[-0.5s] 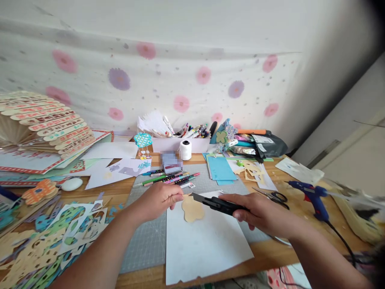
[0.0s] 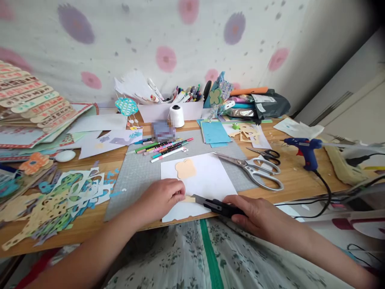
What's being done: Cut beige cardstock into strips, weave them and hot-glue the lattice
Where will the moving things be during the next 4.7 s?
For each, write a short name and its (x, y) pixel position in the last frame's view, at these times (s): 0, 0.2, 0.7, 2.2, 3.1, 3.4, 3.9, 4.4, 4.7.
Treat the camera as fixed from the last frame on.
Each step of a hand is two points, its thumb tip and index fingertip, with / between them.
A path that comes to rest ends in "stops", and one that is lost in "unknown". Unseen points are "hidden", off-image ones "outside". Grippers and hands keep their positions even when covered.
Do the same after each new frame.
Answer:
black utility knife: (224, 208) (223, 211) (220, 209) (226, 222) (219, 224) (217, 225) (212, 226) (209, 228) (208, 229)
folded beige cardstock strip: (188, 198) (188, 198) (184, 197) (194, 207) (188, 207) (189, 207) (186, 207) stops
left hand: (182, 193)/(181, 199) (185, 192)/(181, 196) (174, 194)/(180, 200) (175, 204)/(191, 208) (178, 204)/(179, 208) (177, 206)/(178, 212) (172, 205)/(174, 211) (165, 205)/(171, 208) (165, 205)/(169, 211)
right hand: (235, 217)/(223, 208) (236, 225)/(221, 204) (234, 223)/(221, 203) (240, 238)/(229, 214) (233, 240)/(223, 214) (230, 242)/(220, 215) (226, 244)/(214, 218) (223, 248)/(212, 220) (221, 248)/(211, 219)

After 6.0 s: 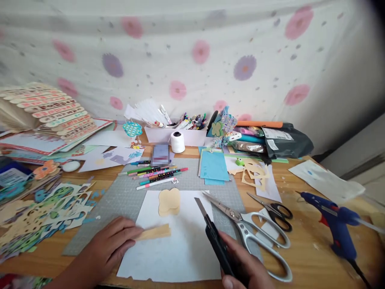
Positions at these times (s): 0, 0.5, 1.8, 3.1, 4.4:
black utility knife: (218, 245) (231, 229) (206, 221) (216, 232) (228, 231)
folded beige cardstock strip: (153, 233) (150, 234) (182, 226) (192, 248) (192, 223)
single thin beige cardstock strip: hidden hidden hidden (184, 227) (184, 212)
left hand: (132, 239)/(143, 233) (137, 240)/(145, 233) (167, 223)/(169, 220) (171, 219)/(171, 223) (179, 222)/(185, 223)
right hand: (222, 278)/(211, 233) (225, 252)/(230, 223) (195, 231)/(202, 223) (210, 256)/(213, 242) (230, 259)/(229, 240)

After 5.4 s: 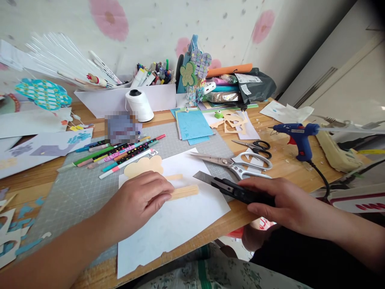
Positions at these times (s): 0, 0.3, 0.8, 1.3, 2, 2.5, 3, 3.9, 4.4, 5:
black utility knife: (235, 189) (238, 198) (237, 198) (233, 197) (234, 189) (226, 181) (220, 184) (222, 181) (223, 182) (217, 186)
folded beige cardstock strip: (180, 192) (179, 196) (178, 199) (178, 201) (168, 192) (171, 181) (169, 187) (164, 177) (157, 178) (156, 172)
left hand: (168, 193)/(171, 195) (167, 191)/(170, 196) (167, 194)/(169, 200) (168, 202)/(179, 203) (150, 207)/(157, 187) (162, 210)/(164, 182) (168, 193)/(167, 180) (161, 184)/(165, 174) (151, 183)/(149, 176) (142, 167)/(146, 165)
right hand: (250, 205)/(235, 189) (258, 202)/(235, 190) (256, 201)/(233, 190) (252, 199)/(232, 188) (250, 192)/(232, 179) (240, 187)/(225, 172) (236, 192)/(221, 176) (237, 187)/(223, 171) (237, 189)/(223, 173) (232, 193)/(218, 176)

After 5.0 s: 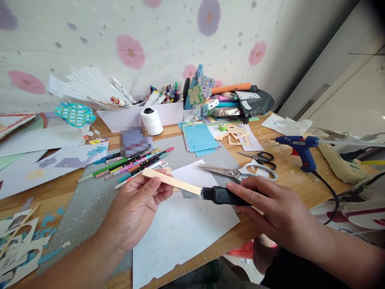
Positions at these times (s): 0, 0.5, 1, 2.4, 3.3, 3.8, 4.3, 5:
left hand: (161, 177)/(163, 175) (166, 178)/(168, 183) (167, 177)/(168, 184) (168, 179)/(168, 185) (169, 180)/(168, 188) (170, 180)/(168, 189) (170, 179)/(168, 190) (174, 185)/(174, 178)
right hand: (242, 203)/(228, 186) (244, 201)/(229, 186) (249, 200)/(233, 186) (245, 199)/(229, 185) (247, 200)/(230, 186) (242, 199)/(227, 185) (241, 200)/(223, 184) (237, 207)/(219, 190)

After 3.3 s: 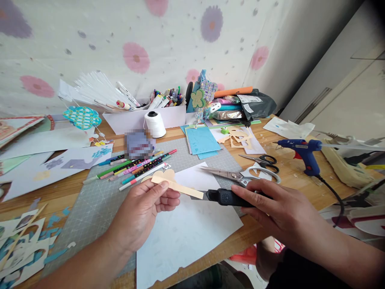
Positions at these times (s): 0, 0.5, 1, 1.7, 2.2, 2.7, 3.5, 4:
left hand: (173, 182)/(172, 190) (174, 182)/(172, 191) (174, 182)/(172, 192) (179, 187)/(178, 181) (181, 193)/(180, 185) (179, 189)/(182, 184) (183, 193)/(180, 192) (181, 194)/(180, 193)
right hand: (250, 203)/(233, 189) (245, 202)/(230, 187) (244, 203)/(227, 187) (241, 210)/(222, 193) (242, 211)/(224, 192) (244, 211)/(226, 193) (240, 206)/(226, 191) (247, 208)/(230, 194)

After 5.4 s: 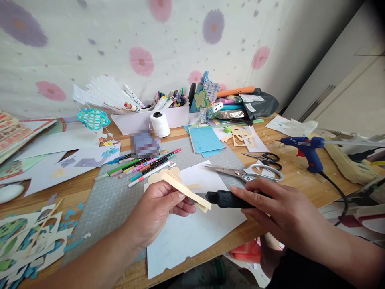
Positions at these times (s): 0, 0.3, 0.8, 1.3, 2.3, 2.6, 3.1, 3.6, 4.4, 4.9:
folded beige cardstock strip: (186, 191) (188, 191) (189, 191) (188, 191) (192, 197) (194, 198) (191, 197) (192, 196) (196, 201) (196, 204)
left hand: (192, 190)/(191, 195) (192, 192)/(193, 194) (193, 192)/(193, 193) (193, 195)/(197, 194) (192, 200)/(197, 200) (196, 209)/(196, 200) (197, 209)/(195, 196) (200, 205)/(196, 197) (204, 208)/(200, 200) (205, 212)/(202, 203)
right hand: (248, 204)/(232, 189) (251, 204)/(233, 189) (250, 204)/(233, 189) (244, 207)/(226, 190) (246, 206)/(229, 190) (245, 209)/(228, 190) (242, 211)/(225, 192) (243, 207)/(225, 189) (242, 206)/(225, 189) (241, 207)/(223, 191)

